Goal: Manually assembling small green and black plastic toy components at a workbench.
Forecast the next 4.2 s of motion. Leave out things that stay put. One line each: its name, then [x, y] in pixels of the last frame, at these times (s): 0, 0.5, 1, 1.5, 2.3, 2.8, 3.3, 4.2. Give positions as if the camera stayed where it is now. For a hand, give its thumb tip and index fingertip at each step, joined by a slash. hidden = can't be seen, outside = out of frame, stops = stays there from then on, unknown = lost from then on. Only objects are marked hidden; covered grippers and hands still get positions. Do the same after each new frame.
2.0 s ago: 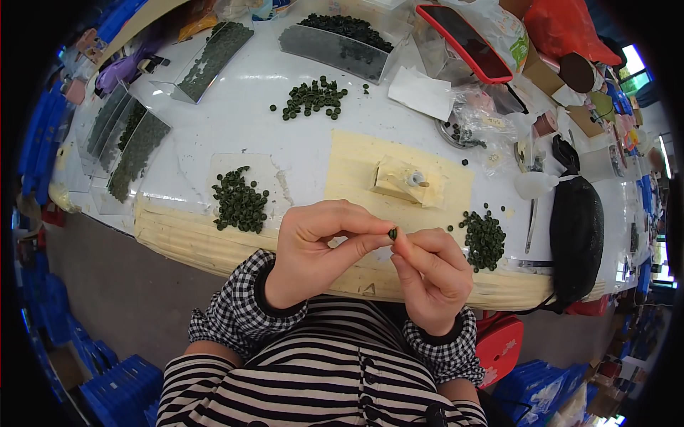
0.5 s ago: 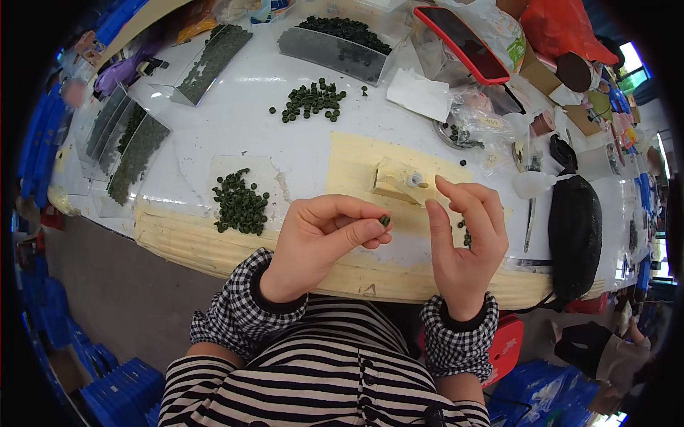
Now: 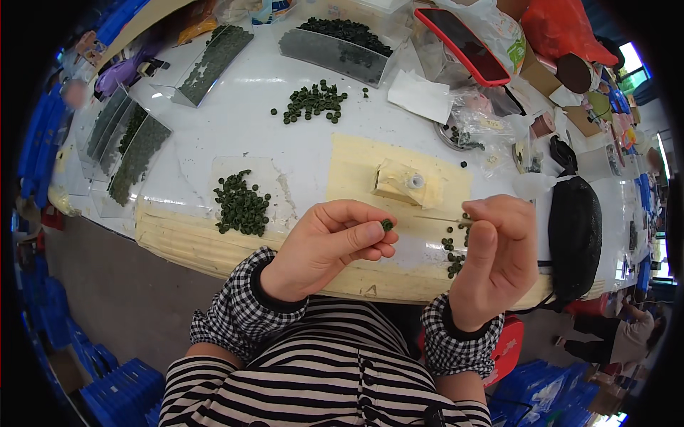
wooden glue applicator stick: [441, 219] [417, 223] [426, 212] [422, 184] stops
right hand: [466, 211]/[471, 205] [446, 216]/[438, 208] [457, 203]/[452, 200] [431, 186]/[440, 172] [396, 244]/[396, 218] [394, 244]/[394, 220] [392, 247]/[391, 221] [391, 249]/[390, 223]

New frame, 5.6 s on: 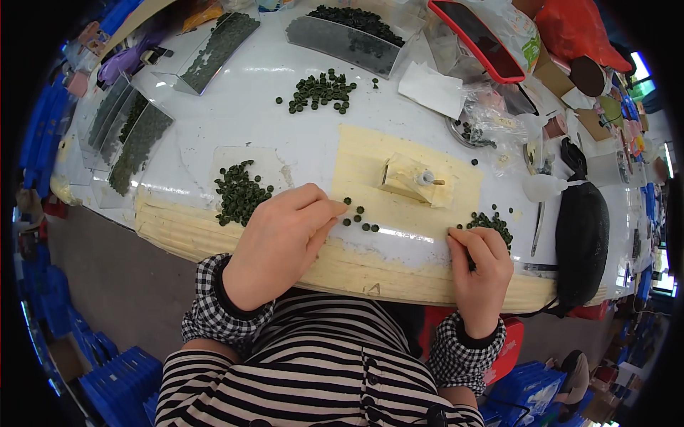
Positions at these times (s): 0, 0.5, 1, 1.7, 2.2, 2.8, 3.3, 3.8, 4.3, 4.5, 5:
small green toy wheel: [347, 201] [347, 201] [344, 191] [332, 144] stops
small green toy wheel: [360, 209] [360, 209] [344, 197] [322, 157] stops
small green toy wheel: [346, 222] [346, 222] [336, 202] [304, 161] stops
small green toy wheel: [357, 218] [357, 218] [347, 204] [346, 153] stops
small green toy wheel: [375, 227] [375, 227] [358, 199] [358, 152] stops
small bunch of green wheel parts: hidden [290, 199] [293, 204] [309, 230] [293, 222] [351, 237] [335, 240] hidden hidden hidden hidden
left hand: [331, 221]/[335, 210] [283, 235]/[299, 211] [284, 230]/[300, 203] [299, 254]/[312, 226] [277, 244]/[281, 221] [356, 253]/[371, 237] [338, 256]/[351, 244] [366, 240]/[382, 233] [378, 241]/[396, 223] [380, 245]/[395, 223] [385, 256]/[397, 235]
right hand: [456, 241]/[460, 233] [454, 240]/[456, 230] [368, 243]/[346, 209] [365, 251]/[351, 216] [321, 259]/[297, 228] [449, 249]/[452, 234] [453, 241]/[457, 233] [423, 252]/[431, 247] [411, 250]/[416, 238] [409, 249]/[417, 238] [402, 251]/[408, 238]

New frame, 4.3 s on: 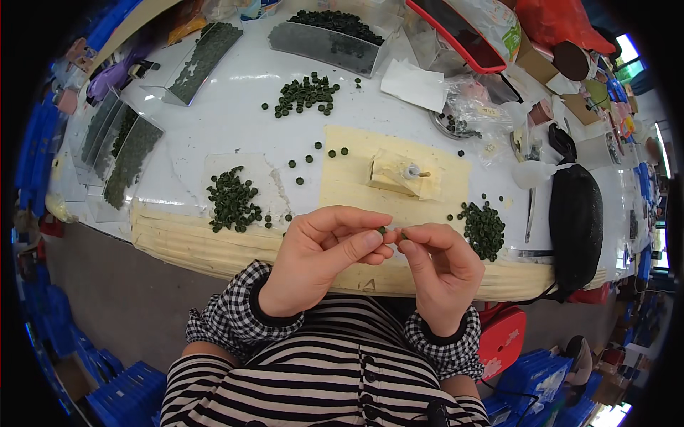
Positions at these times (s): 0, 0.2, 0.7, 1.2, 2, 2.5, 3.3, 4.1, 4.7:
small green toy wheel: [382, 231] [382, 231] [389, 237] [388, 235] [385, 233] [388, 238] [387, 240] [386, 239] [370, 214]
left hand: [368, 236]/[385, 218] [371, 240]/[384, 218] [377, 251]/[387, 229] [374, 246]/[387, 229] [371, 244]/[380, 224] [373, 243]/[384, 227] [372, 246]/[382, 232] [373, 246]/[381, 231] [353, 216]/[368, 207]
right hand: [402, 244]/[406, 231] [400, 242]/[407, 231] [394, 245]/[398, 232] [401, 252]/[397, 235] [392, 259]/[391, 233] [391, 257]/[391, 234] [388, 261]/[387, 237] [389, 259]/[389, 233] [425, 184]/[431, 166]

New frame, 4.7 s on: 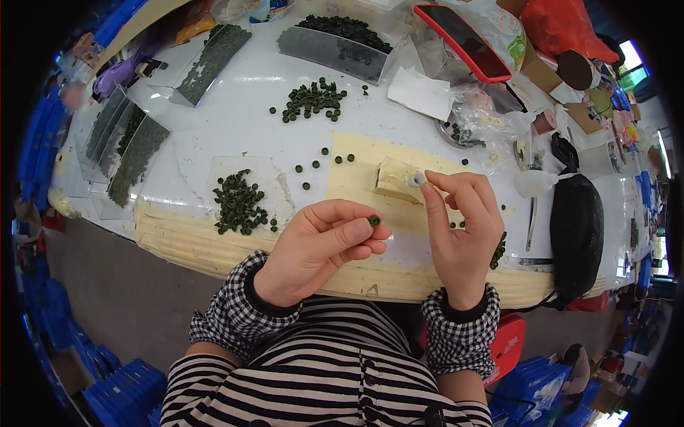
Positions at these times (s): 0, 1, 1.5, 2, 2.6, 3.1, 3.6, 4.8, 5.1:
wooden glue applicator stick: [424, 179] [406, 225] [405, 224] [424, 176] [429, 179] stops
small green toy wheel: [374, 221] [381, 230] [380, 229] [380, 224] [380, 230] [382, 234] [384, 239] [390, 244] [390, 243]
left hand: [357, 222]/[373, 214] [358, 231]/[380, 220] [357, 229]/[379, 219] [365, 236]/[372, 215] [367, 240]/[376, 220] [364, 240]/[376, 226] [369, 244]/[378, 227] [372, 249]/[385, 236] [372, 247]/[385, 234]
right hand: [429, 192]/[435, 175] [435, 219]/[425, 209] [437, 219]/[426, 208] [430, 180]/[438, 172] [392, 257]/[394, 228] [387, 260]/[388, 231] [386, 262]/[389, 235] [394, 263]/[390, 242] [394, 263]/[390, 241]

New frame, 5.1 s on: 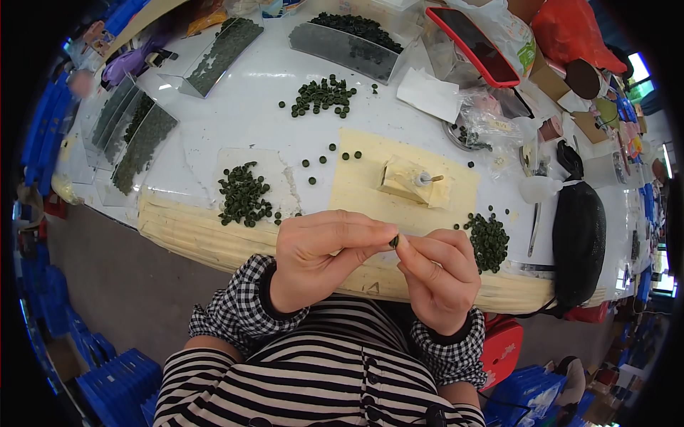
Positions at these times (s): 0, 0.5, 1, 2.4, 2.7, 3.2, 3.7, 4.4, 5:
small green toy wheel: [394, 241] [394, 240] [394, 237] [363, 201] stops
small green wheel cap: hidden hidden hidden hidden hidden hidden hidden [420, 250] [406, 251]
left hand: [376, 244]/[389, 231] [380, 244]/[392, 227] [380, 242]/[389, 226] [350, 240]/[351, 226] [345, 237]/[344, 226] [345, 246]/[346, 237] [349, 239]/[348, 236] [388, 249]/[403, 237] [386, 261]/[397, 242]
right hand: [397, 261]/[395, 239] [400, 262]/[395, 239] [395, 261]/[397, 235] [455, 241]/[460, 238] [457, 241]/[463, 239] [430, 246]/[437, 244] [417, 256]/[416, 238] [420, 258]/[421, 245] [403, 261]/[412, 249]

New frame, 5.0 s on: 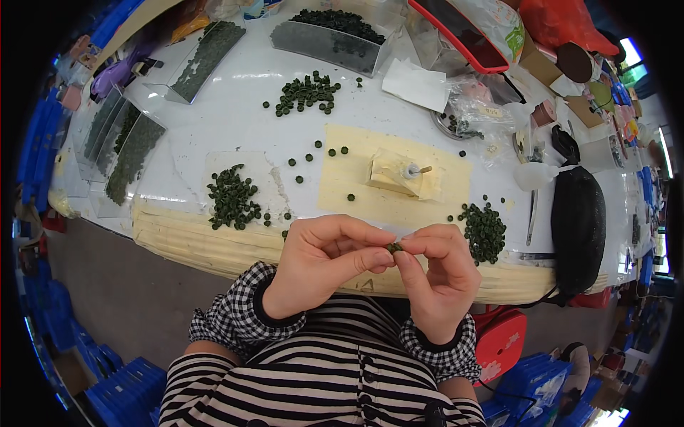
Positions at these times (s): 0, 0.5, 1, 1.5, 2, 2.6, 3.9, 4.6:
small green toy wheel: [391, 248] [390, 242] [393, 239] [396, 238] [397, 236] [395, 240] [393, 238] [373, 214]
left hand: [377, 257]/[388, 237] [378, 248]/[385, 234] [380, 249]/[390, 228] [383, 249]/[390, 231] [379, 248]/[392, 230] [382, 244]/[391, 229] [380, 245]/[388, 230] [359, 217]/[376, 206]
right hand: [396, 256]/[404, 244] [397, 253]/[400, 239] [399, 256]/[403, 239] [397, 260]/[400, 237] [398, 258]/[401, 234] [396, 262]/[399, 238] [395, 261]/[395, 237] [433, 199]/[444, 173]

